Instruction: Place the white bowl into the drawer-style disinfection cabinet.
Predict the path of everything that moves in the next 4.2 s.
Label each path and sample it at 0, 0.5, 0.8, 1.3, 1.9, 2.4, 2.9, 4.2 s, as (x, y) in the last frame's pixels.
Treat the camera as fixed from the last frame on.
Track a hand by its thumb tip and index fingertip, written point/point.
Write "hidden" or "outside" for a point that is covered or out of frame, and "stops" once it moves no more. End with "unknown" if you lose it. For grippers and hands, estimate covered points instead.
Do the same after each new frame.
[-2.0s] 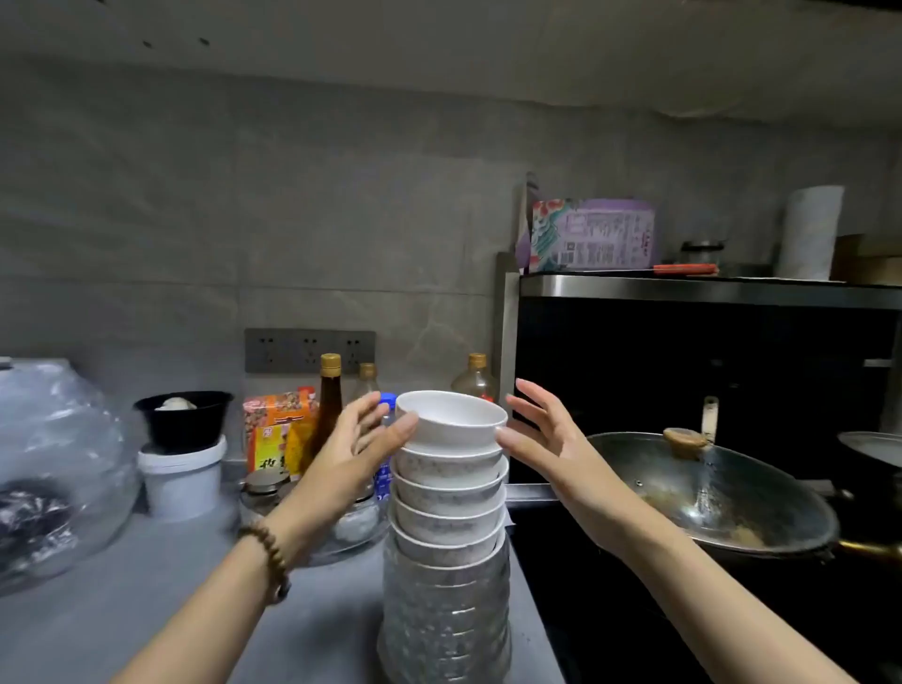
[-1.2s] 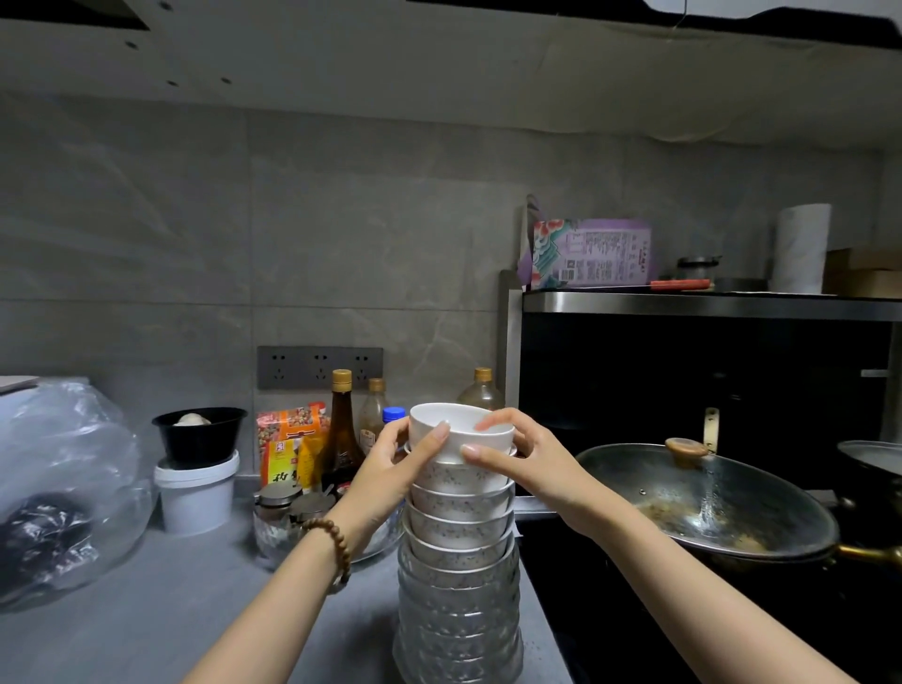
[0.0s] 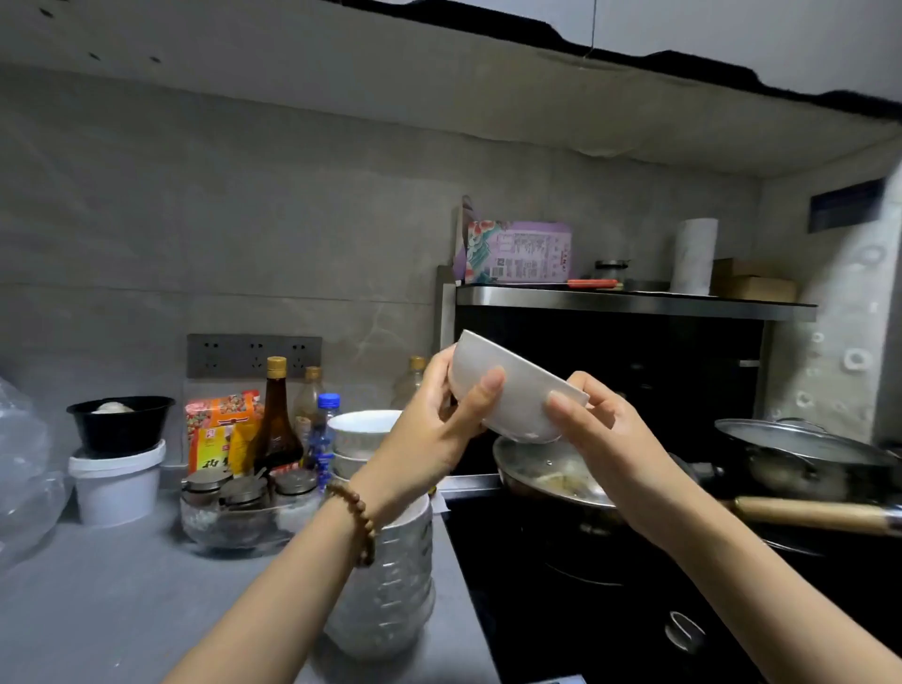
plain white bowl: (514, 391) outside outside outside outside outside outside outside
left hand: (499, 375)/(492, 347) outside/(816, 667) outside outside outside outside outside (373, 411)/(360, 378)
right hand: (555, 406)/(559, 420) outside outside outside outside outside outside (422, 433)/(433, 393)

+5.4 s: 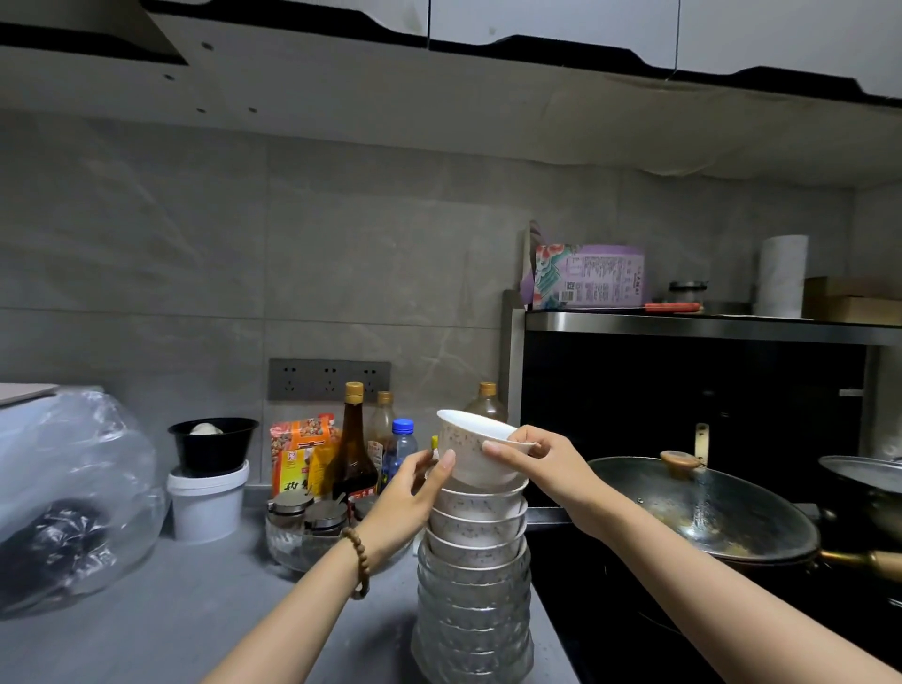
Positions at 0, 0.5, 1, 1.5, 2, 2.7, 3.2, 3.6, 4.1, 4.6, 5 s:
white floral bowl: (483, 447) (606, 439) outside outside outside outside outside outside outside stops
left hand: (453, 455)/(445, 443) (593, 435)/(578, 411) outside outside outside outside outside outside outside outside/(885, 549) (577, 463)/(567, 431)
right hand: (482, 448)/(506, 463) (633, 435)/(617, 452) outside outside outside outside outside outside outside outside (690, 511)/(672, 453)

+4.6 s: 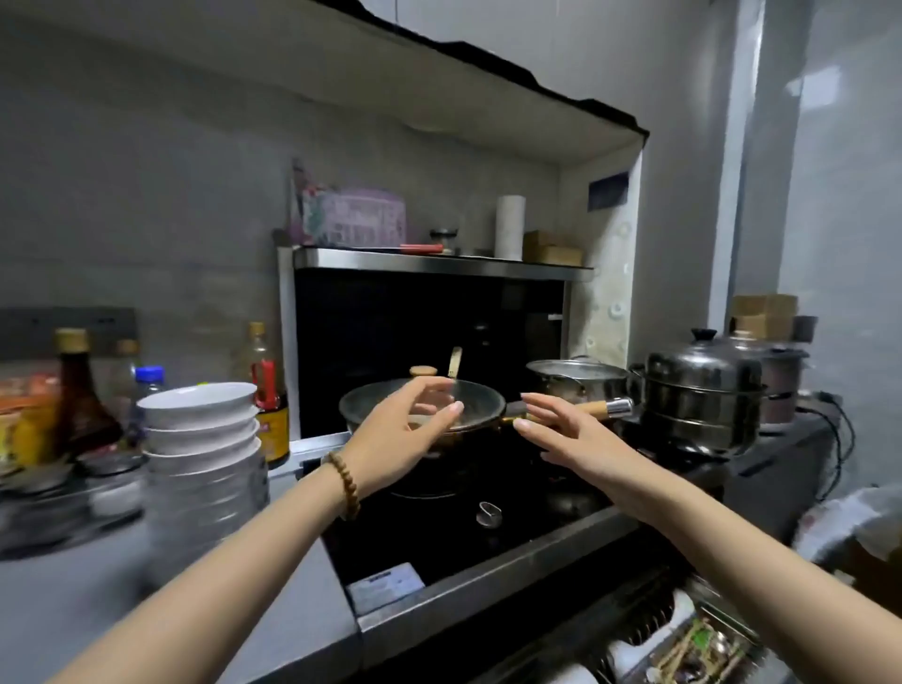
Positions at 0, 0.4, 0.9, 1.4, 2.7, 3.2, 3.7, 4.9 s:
white floral bowl: (197, 405) (197, 405) (197, 405) (181, 400) (403, 393) (563, 602) outside outside
left hand: (460, 402)/(459, 381) (248, 351)/(250, 329) (160, 396)/(137, 380) (162, 394)/(169, 390) (411, 399)/(388, 367) (568, 604)/(541, 582) outside outside
right hand: (518, 423)/(513, 393) (331, 372)/(344, 341) (213, 388)/(234, 359) (183, 408)/(207, 407) (437, 389)/(424, 415) (584, 608)/(581, 622) outside outside

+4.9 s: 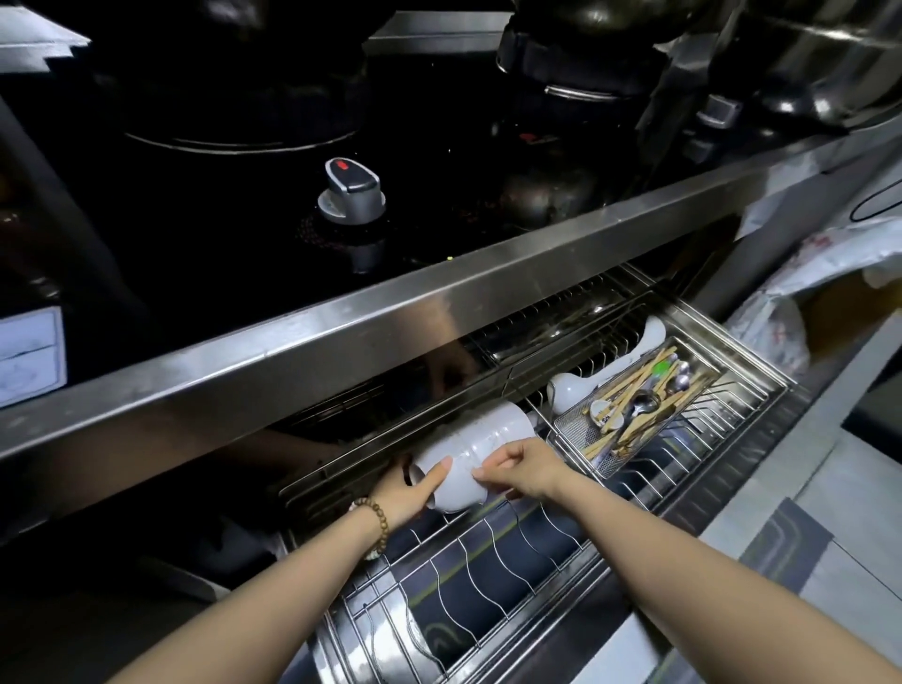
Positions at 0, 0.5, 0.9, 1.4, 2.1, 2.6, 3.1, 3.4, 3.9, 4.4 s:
left hand: (451, 455)/(435, 468) (465, 463)/(443, 437) (402, 524)/(420, 300) unknown
right hand: (478, 480)/(488, 478) (536, 464)/(532, 429) (698, 392)/(705, 186) unknown

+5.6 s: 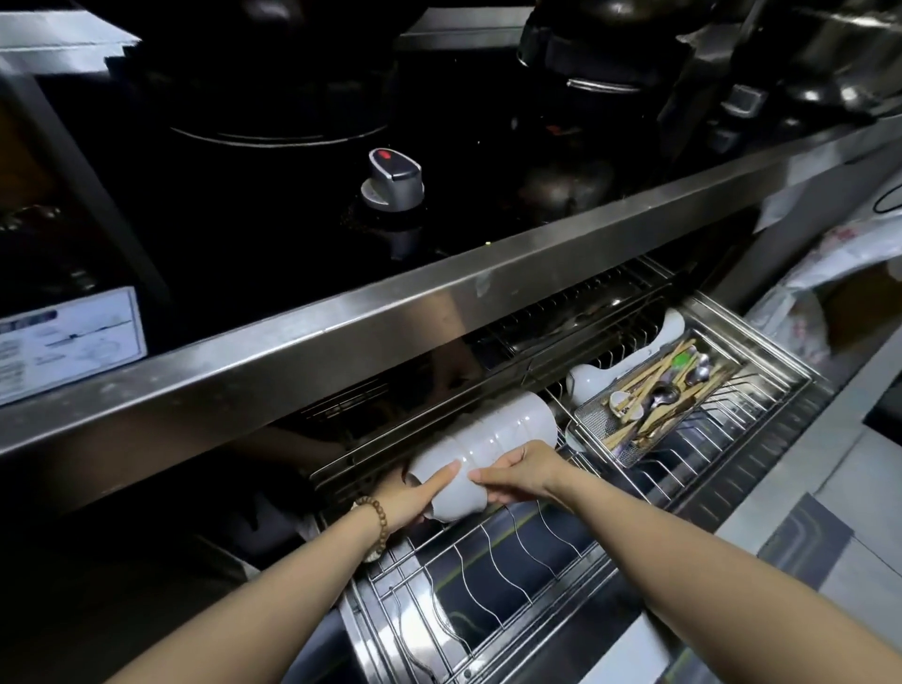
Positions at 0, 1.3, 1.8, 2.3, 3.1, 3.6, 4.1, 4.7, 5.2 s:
left hand: (458, 456)/(443, 491) (517, 456)/(492, 393) unknown
right hand: (467, 476)/(487, 485) (635, 464)/(625, 408) unknown

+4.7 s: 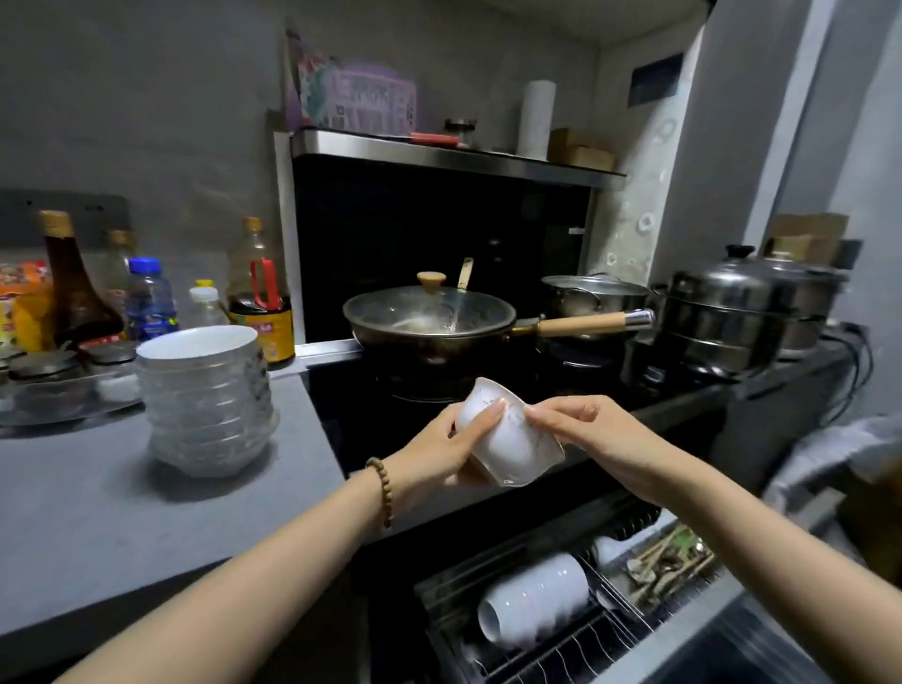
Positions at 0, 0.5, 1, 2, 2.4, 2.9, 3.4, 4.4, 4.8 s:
white floral bowl: (509, 433) (523, 570) (489, 604) (496, 629) (495, 629) (498, 617) (499, 626) hidden hidden
left hand: (508, 405)/(509, 415) (531, 568)/(522, 587) (501, 596)/(482, 615) (505, 608)/(463, 625) (500, 610)/(464, 606) (511, 588)/(486, 581) (528, 478)/(516, 465) (186, 332)/(177, 312) (174, 353)/(165, 341)
right hand: (527, 409)/(507, 423) (535, 551)/(530, 559) (514, 598)/(512, 605) (513, 616)/(519, 629) (513, 619)/(522, 625) (550, 591)/(554, 598) (574, 484)/(580, 451) (268, 360)/(295, 318) (213, 350)/(232, 321)

